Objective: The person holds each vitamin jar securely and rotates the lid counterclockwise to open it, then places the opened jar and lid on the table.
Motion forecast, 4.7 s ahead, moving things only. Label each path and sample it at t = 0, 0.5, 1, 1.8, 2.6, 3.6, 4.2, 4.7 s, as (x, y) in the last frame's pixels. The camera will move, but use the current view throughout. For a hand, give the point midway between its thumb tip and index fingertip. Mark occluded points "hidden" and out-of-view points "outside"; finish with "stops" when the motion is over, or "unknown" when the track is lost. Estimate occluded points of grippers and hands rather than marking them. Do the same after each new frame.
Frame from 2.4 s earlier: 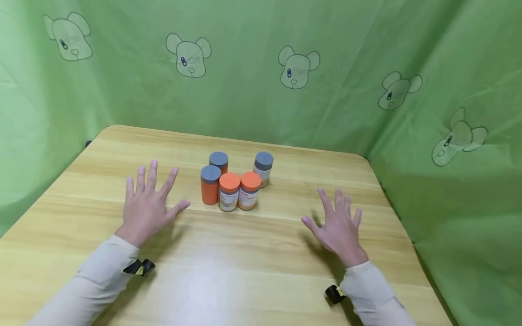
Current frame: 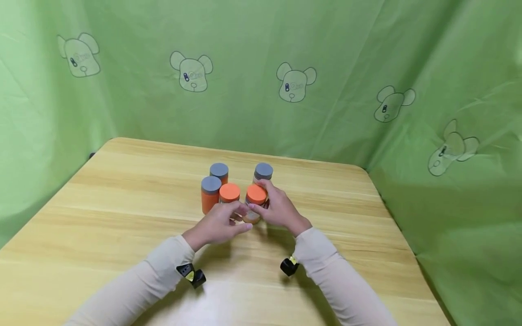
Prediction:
orange screw lid: (256, 194) (264, 199) (266, 204) (266, 206) (268, 209) stops
left hand: (263, 218) (265, 213) (272, 215) (274, 221) stops
right hand: (265, 193) (271, 199) (273, 205) (274, 208) stops

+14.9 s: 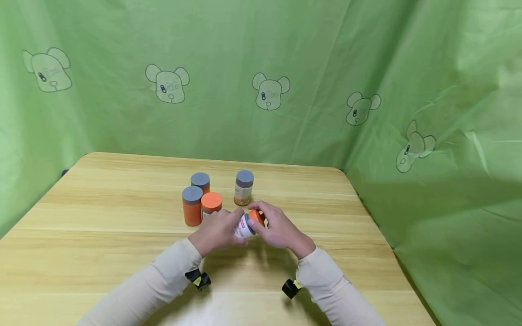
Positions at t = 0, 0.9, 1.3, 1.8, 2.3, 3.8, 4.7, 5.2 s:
orange screw lid: (256, 217) (256, 218) (256, 219) (257, 218) (257, 218) (259, 219) (267, 213) (273, 215)
right hand: (261, 214) (261, 214) (261, 215) (261, 214) (262, 216) (263, 216) (272, 210) (279, 213)

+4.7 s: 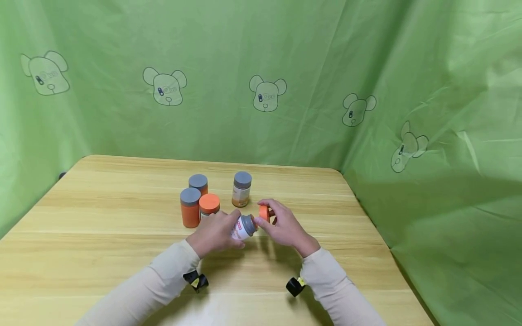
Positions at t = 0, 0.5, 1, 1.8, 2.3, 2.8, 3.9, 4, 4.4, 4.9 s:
clear vitamin jar with white and pink label: (241, 229) (240, 229) (242, 229) (245, 230) (244, 230) (239, 229) (242, 217) (243, 215) hidden hidden
orange screw lid: (264, 214) (270, 215) (273, 221) stops
left hand: (255, 233) (255, 233) (256, 234) (258, 235) (257, 233) (254, 231) (254, 210) (255, 206) (254, 200) (252, 192)
right hand: (270, 211) (277, 214) (284, 222) (290, 229) (289, 228) (288, 222) stops

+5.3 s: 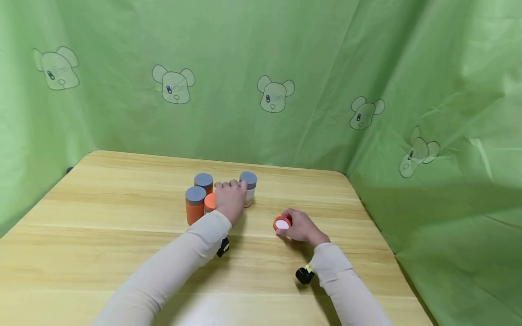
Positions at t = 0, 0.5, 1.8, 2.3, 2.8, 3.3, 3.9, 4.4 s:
clear vitamin jar with gray lid: (249, 187) (249, 187) (250, 190) (255, 192) (264, 207) (263, 217) (260, 220) (259, 224)
left hand: (253, 190) (261, 193) (259, 228) (260, 231) (264, 224) (268, 217) (274, 223) (271, 227)
right hand: (292, 223) (288, 205) (261, 184) (269, 185) (274, 192) (276, 206) (276, 207) (274, 212)

